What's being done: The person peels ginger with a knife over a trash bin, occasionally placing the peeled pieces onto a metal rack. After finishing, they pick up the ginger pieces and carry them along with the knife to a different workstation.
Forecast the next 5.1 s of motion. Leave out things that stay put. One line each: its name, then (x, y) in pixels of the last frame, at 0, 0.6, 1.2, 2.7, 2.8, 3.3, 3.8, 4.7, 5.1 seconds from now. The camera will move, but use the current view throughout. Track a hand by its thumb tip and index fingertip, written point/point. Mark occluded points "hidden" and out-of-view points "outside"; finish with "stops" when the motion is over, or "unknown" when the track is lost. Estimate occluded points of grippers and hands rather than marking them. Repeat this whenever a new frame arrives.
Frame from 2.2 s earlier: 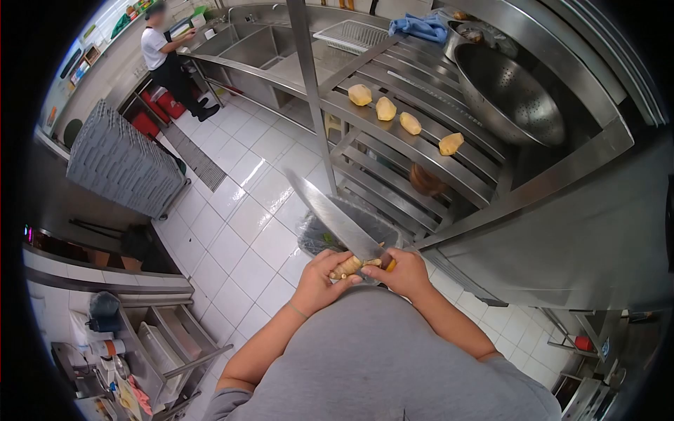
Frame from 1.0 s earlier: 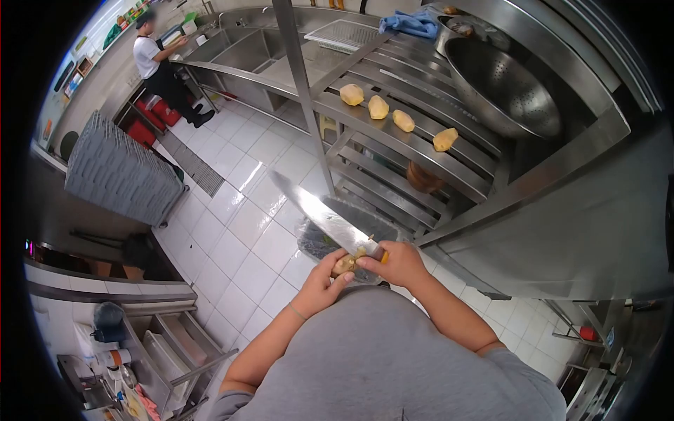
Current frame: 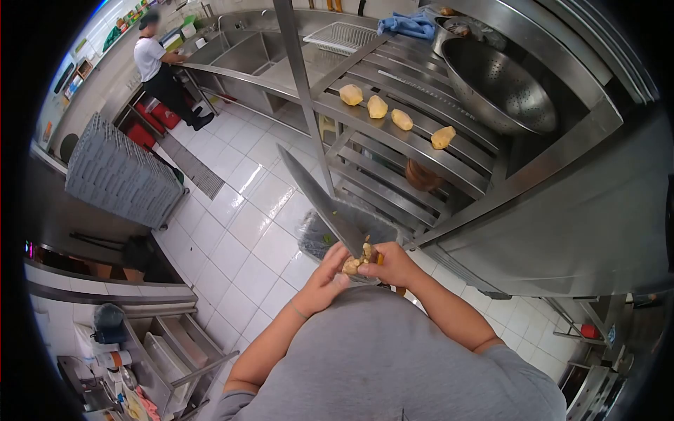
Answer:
large knife with yellow handle: (334, 215) (321, 231) (314, 243) (333, 221) (331, 221) (329, 224) (326, 231) (339, 214) (332, 219)
piece of ginger: (352, 266) (350, 274) (347, 280) (344, 266) (344, 266) (342, 265) (343, 266) (349, 260) (348, 263)
left hand: (359, 277)/(356, 250) (347, 287)/(354, 257) (352, 284)/(355, 268) (354, 274)/(355, 258) (355, 274)/(354, 258) (357, 274)/(354, 261) (361, 274)/(345, 267) (353, 268)/(349, 243) (353, 270)/(350, 246)
right hand: (356, 268)/(367, 266) (354, 278)/(371, 274) (354, 281)/(368, 274) (357, 264)/(365, 258) (357, 264)/(367, 258) (354, 265)/(367, 258) (353, 265)/(368, 257) (358, 257)/(371, 249) (357, 261)/(369, 255)

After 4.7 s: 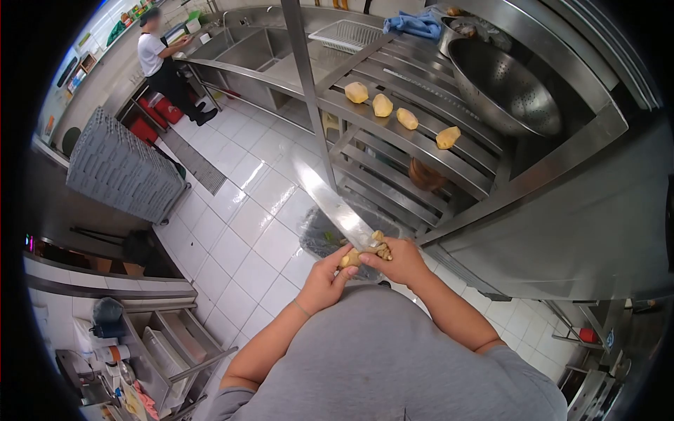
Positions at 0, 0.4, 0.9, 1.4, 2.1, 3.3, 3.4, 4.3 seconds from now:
large knife with yellow handle: (342, 213) (334, 217) (328, 228) (341, 207) (330, 217) (344, 215) (346, 208) (329, 212)
left hand: (355, 267)/(351, 242) (354, 268)/(352, 245) (359, 271)/(349, 269) (359, 265)/(359, 237) (353, 259)/(360, 260) (357, 265)/(357, 240) (357, 259)/(356, 234) (357, 257)/(352, 242)
right hand: (360, 256)/(373, 248) (359, 260)/(371, 254) (356, 267)/(369, 260) (360, 253)/(369, 262) (361, 256)/(367, 250) (367, 252)/(376, 242) (368, 248)/(378, 238) (357, 251)/(370, 244)

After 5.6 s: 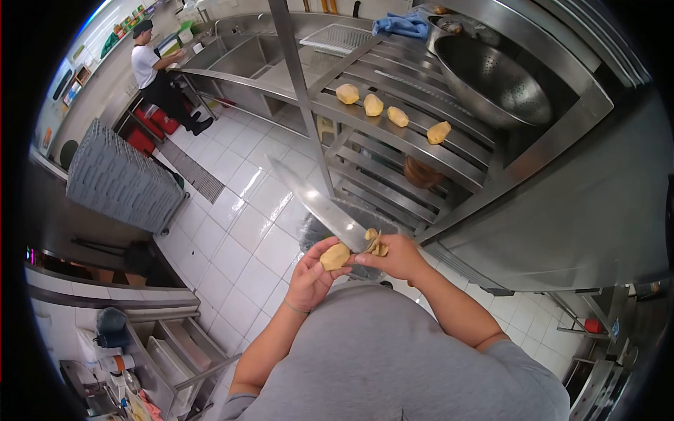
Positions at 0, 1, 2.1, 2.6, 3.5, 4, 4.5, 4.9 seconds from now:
large knife with yellow handle: (332, 216) (322, 220) (349, 193) (334, 206) (332, 220) (330, 223) (321, 235) (332, 230)
piece of ginger: (335, 257) (350, 264) (333, 251) (334, 251) (338, 259) (340, 261) stops
left hand: (321, 262)/(337, 236) (350, 269)/(350, 243) (339, 256)/(336, 236) (345, 258)/(339, 235) (352, 260)/(346, 243) (356, 267)/(345, 251) (356, 276)/(349, 269) (358, 270)/(354, 263)
right hand: (358, 256)/(367, 249) (352, 266)/(358, 258) (363, 232)/(380, 228) (351, 249)/(368, 244) (350, 258)/(361, 251) (352, 258)/(371, 254) (354, 269)/(376, 258) (353, 264)/(368, 258)

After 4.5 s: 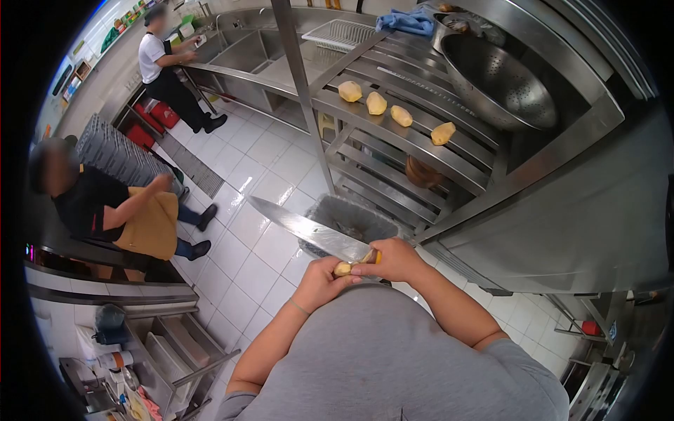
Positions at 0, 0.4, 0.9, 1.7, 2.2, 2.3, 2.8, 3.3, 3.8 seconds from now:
large knife with yellow handle: (321, 236) (333, 231) (334, 213) (323, 218) (337, 209) (334, 208) (332, 220) stops
piece of ginger: (343, 269) (344, 264) (345, 255) (347, 259) (350, 257) (350, 257) (347, 262) (344, 265) (344, 267)
left hand: (356, 277)/(349, 270) (358, 272)/(354, 264) (356, 263)/(353, 245) (356, 267)/(349, 253) (351, 265)/(354, 242) (352, 267)/(352, 243) (354, 265)/(351, 253) (357, 266)/(353, 250) (362, 270)/(359, 256)
right hand: (354, 271)/(376, 259) (353, 266)/(369, 259) (352, 256)/(364, 256) (353, 259)/(370, 259) (355, 257)/(364, 258) (356, 258)/(365, 256) (360, 261)/(384, 253) stops

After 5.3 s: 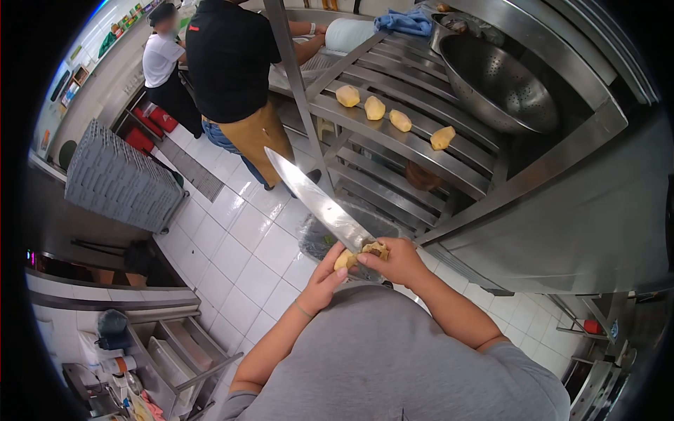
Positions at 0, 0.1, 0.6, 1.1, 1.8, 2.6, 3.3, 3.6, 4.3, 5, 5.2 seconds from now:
large knife with yellow handle: (330, 213) (330, 211) (324, 215) (319, 221) (314, 224) (346, 211) (331, 216) (331, 215) (324, 225) (321, 227) (328, 219)
piece of ginger: (344, 261) (345, 262) (347, 266) (346, 268) (347, 268) (329, 257) (344, 265) (344, 264) (345, 268) stops
left hand: (345, 265)/(353, 239) (343, 269)/(351, 234) (354, 272)/(353, 239) (356, 273)/(353, 234) (353, 275)/(359, 236) (334, 253)/(339, 248) (351, 274)/(350, 248) (352, 274)/(350, 247) (354, 273)/(357, 257) (358, 275)/(357, 252) (353, 280)/(352, 255)
right hand: (358, 258)/(370, 254) (358, 255)/(366, 252) (356, 261)/(361, 256) (353, 267)/(355, 258) (352, 274)/(354, 260) (368, 232)/(384, 228) (353, 260)/(368, 253) (354, 261)/(370, 251) (356, 268)/(375, 258) stops

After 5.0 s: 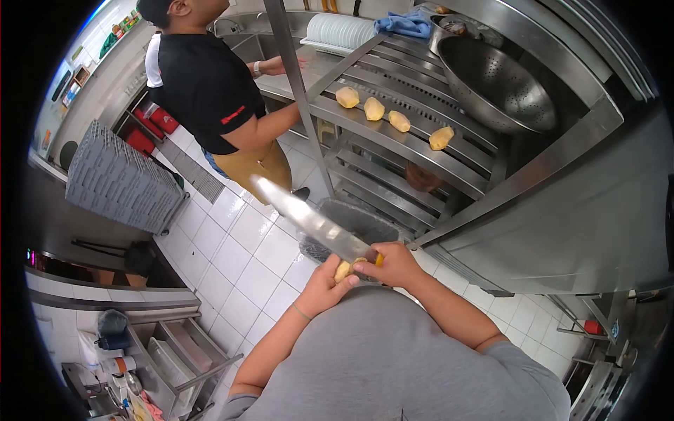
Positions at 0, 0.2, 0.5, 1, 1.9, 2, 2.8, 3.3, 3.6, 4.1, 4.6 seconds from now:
large knife with yellow handle: (321, 227) (328, 219) (319, 242) (323, 229) (314, 240) (314, 240) (331, 226) (331, 217) (328, 217) (325, 232) (322, 225)
piece of ginger: (343, 270) (347, 270) (346, 274) (347, 274) (347, 289) (346, 289) (344, 275) (336, 269) (340, 273) stops
left hand: (357, 275)/(356, 252) (352, 279)/(352, 255) (355, 277)/(353, 264) (346, 283)/(354, 255) (345, 301)/(355, 268) (344, 300)/(354, 268) (351, 289)/(348, 255) (324, 282)/(333, 245) (340, 292)/(340, 250) (333, 287)/(342, 255) (339, 286)/(347, 251)
right hand: (355, 268)/(372, 261) (357, 266)/(372, 261) (356, 275)/(378, 262) (359, 273)/(384, 266) (356, 287)/(361, 278) (356, 289)/(358, 277) (357, 278)/(358, 270) (355, 266)/(370, 258) (355, 268)/(371, 258) (354, 275)/(366, 266) (355, 274)/(360, 263)

